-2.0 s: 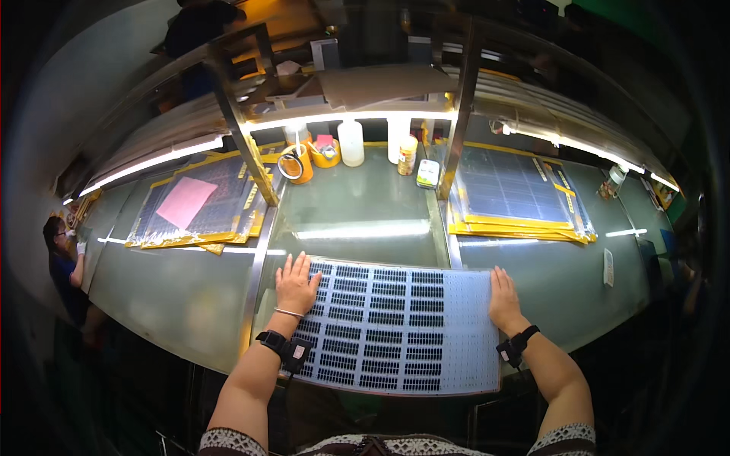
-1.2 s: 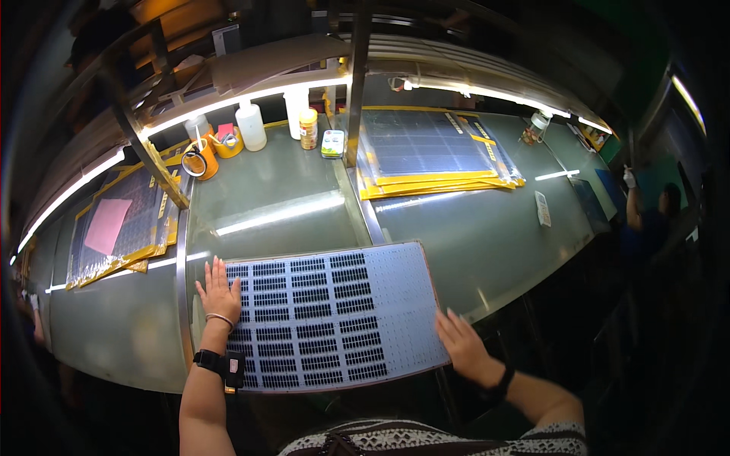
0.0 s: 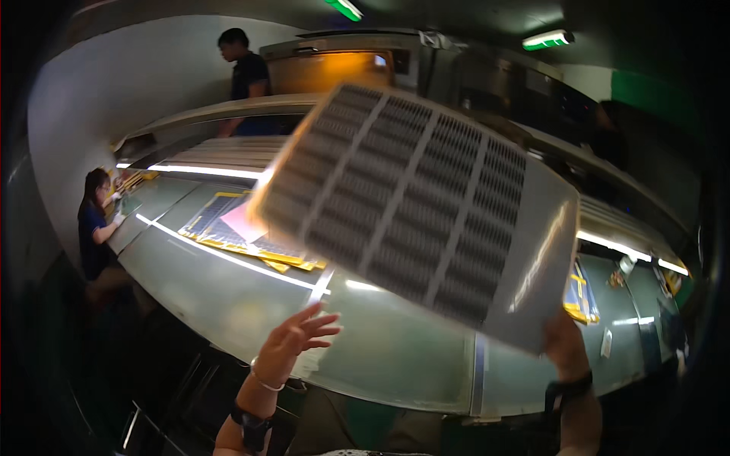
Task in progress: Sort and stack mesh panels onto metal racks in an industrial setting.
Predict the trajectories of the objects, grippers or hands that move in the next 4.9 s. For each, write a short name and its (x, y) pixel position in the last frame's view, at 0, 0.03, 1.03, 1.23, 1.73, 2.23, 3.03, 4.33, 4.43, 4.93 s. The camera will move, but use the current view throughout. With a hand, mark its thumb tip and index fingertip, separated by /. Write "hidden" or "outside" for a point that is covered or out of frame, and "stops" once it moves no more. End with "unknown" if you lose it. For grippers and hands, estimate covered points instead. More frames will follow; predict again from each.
blue panel with black patterned film: (424, 205) (414, 177) hidden hidden hidden hidden hidden hidden hidden hidden
light blue panel: hidden hidden outside outside outside hidden (150, 363) (393, 370) (397, 367) (401, 362)
left hand: (299, 331)/(317, 319) (306, 332)/(322, 318) outside outside outside unknown
right hand: (543, 333)/(542, 314) (542, 303)/(538, 286) (290, 337)/(293, 327) (290, 357)/(292, 341) (298, 358)/(297, 339) (291, 361)/(292, 344) (229, 413)/(221, 389) (435, 421)/(421, 429) (436, 418)/(423, 426) (438, 412)/(423, 423)

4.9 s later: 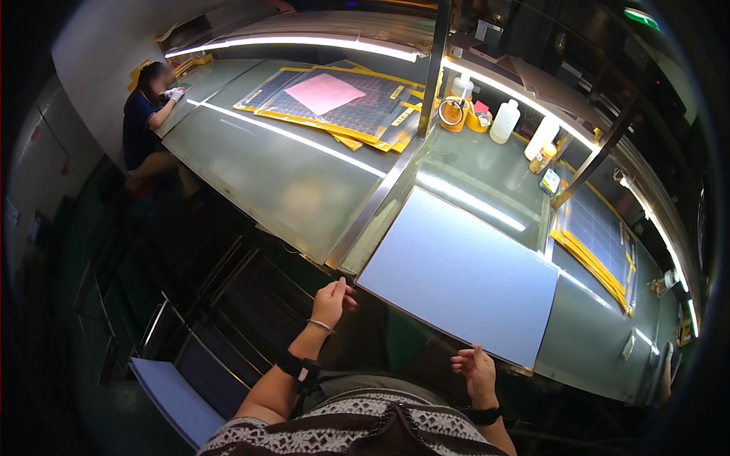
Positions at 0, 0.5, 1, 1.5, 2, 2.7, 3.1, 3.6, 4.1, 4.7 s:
left hand: (344, 282)/(352, 293) (339, 367)/(330, 361) (331, 378)/(317, 377) (332, 374)/(314, 376) (320, 411)/(318, 408) (322, 392)/(317, 394) (316, 366)/(312, 370) (346, 380)/(331, 353) (365, 369)/(343, 334) (365, 368)/(336, 331)
right hand: (482, 346)/(463, 353) (455, 382)/(448, 386) (426, 384)/(429, 389) (422, 369)/(422, 379) (434, 370)/(438, 379) (446, 357)/(450, 365) (449, 356)/(451, 362) (447, 354)/(450, 357) (449, 358)/(453, 359) (435, 355)/(438, 355)

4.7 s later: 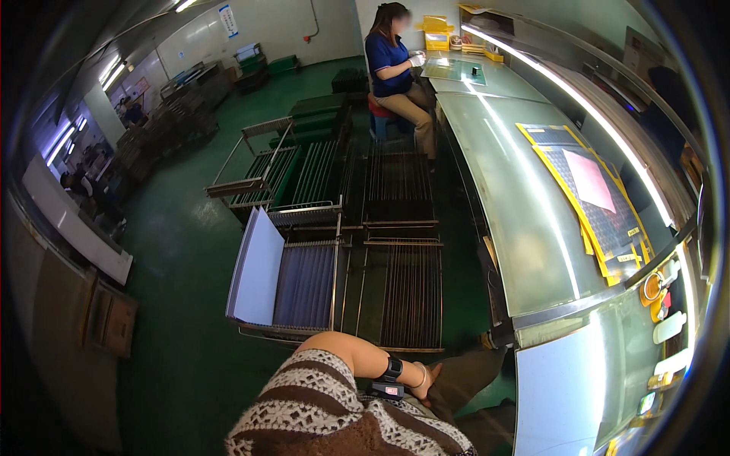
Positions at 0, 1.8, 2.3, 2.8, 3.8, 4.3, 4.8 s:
left hand: (427, 406)/(441, 361) (423, 401)/(437, 359) (428, 405)/(443, 382) (425, 403)/(438, 361) (425, 400)/(442, 360) (437, 380)/(438, 366) (528, 265)/(524, 242)

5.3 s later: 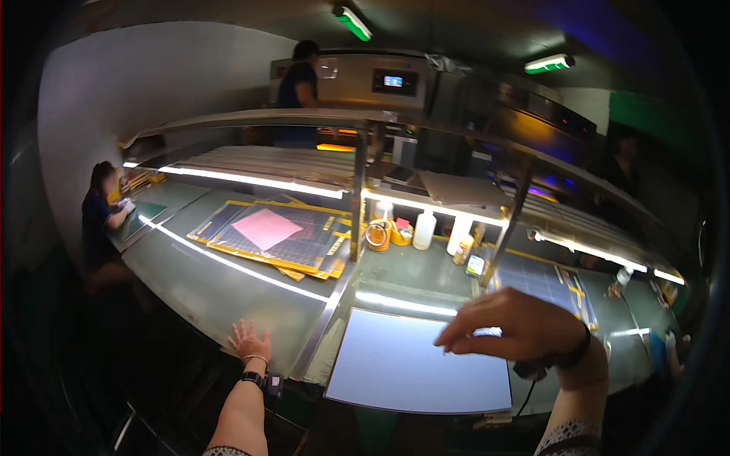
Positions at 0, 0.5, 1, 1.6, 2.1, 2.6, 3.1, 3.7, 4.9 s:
light blue panel: hidden hidden hidden hidden hidden hidden hidden (300, 176) (225, 287)
clear film with black grid pattern: hidden hidden hidden hidden hidden hidden hidden (294, 174) (219, 287)
right hand: (464, 353)/(449, 346) (402, 418)/(380, 410) outside/(361, 453) (388, 448)/(352, 451) (352, 365)/(322, 358) (343, 292)/(339, 288) (335, 198)/(336, 172) (314, 205)/(311, 202) (273, 298)/(277, 300)

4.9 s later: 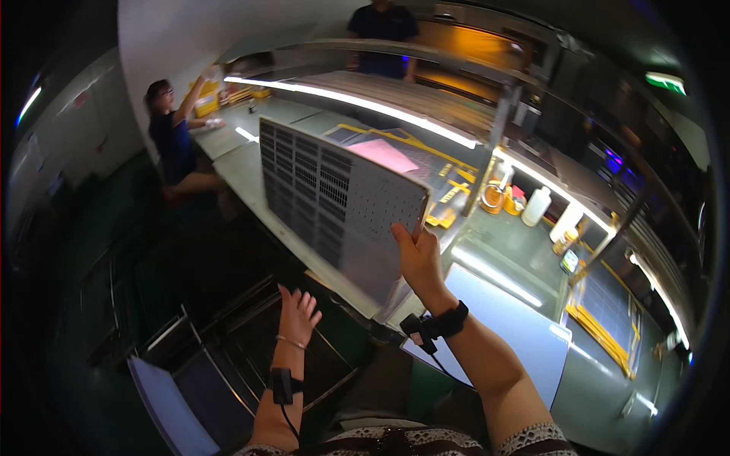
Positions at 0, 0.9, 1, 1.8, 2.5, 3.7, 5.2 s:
light blue panel: (340, 211) (344, 268) (343, 268) (337, 244) stops
clear film with black grid pattern: (340, 211) (339, 267) (338, 267) (434, 306) (503, 364) (493, 352) (492, 352)
left hand: (279, 289)/(297, 286) (321, 303)/(334, 299) (319, 302)/(334, 298) (310, 263)/(340, 266) (418, 295)/(412, 293) (453, 268)/(444, 269) (457, 289)/(453, 267)
right hand: (396, 235)/(398, 237) (354, 350)/(352, 342) (355, 347)/(352, 341) (562, 346)/(562, 338) (545, 428)/(542, 430) (540, 434)/(544, 437) (566, 355)/(570, 342)

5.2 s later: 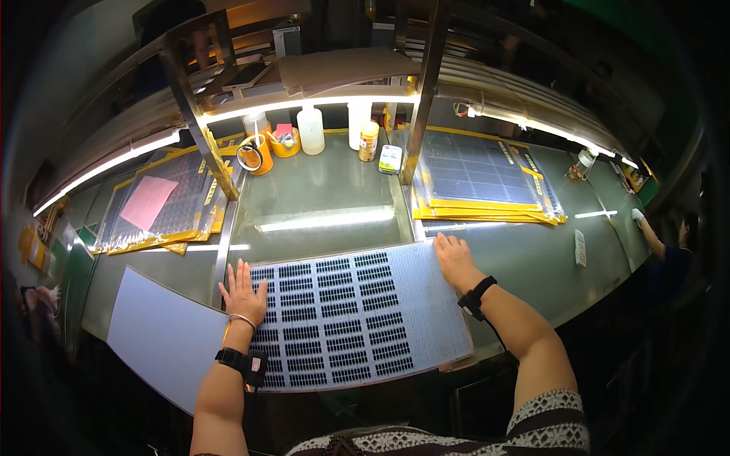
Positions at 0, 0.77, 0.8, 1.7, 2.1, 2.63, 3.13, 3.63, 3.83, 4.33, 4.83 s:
light blue panel: (348, 317) (344, 338) (345, 337) (366, 334) (216, 446) stops
light blue panel: (165, 336) (165, 336) (165, 336) (164, 344) (157, 327) (104, 239) (156, 362) (163, 356) (163, 359) (127, 429) outside
clear film with black grid pattern: (348, 317) (345, 337) (346, 336) hidden hidden hidden hidden hidden hidden hidden hidden
clear film with faint pattern: hidden hidden hidden hidden hidden hidden (153, 363) (151, 357) (135, 372) (101, 211) (289, 276)
left hand: (262, 285)/(244, 265) (241, 378)/(226, 378) (240, 377)/(230, 381) (156, 379)/(160, 385) (168, 371)/(168, 368) (129, 355)/(144, 334) (168, 394)/(175, 366) (166, 394)/(170, 369) (175, 381)/(174, 372) (160, 455)/(157, 447) outside
right hand: (443, 255)/(437, 239) (476, 367)/(467, 357) (472, 365)/(462, 356) (485, 254)/(478, 258) (417, 279)/(409, 273) (148, 274)/(150, 258) (233, 419)/(213, 404) (188, 363)/(192, 366) (192, 378)/(188, 374) (233, 172)/(232, 160) (497, 311)/(496, 291)

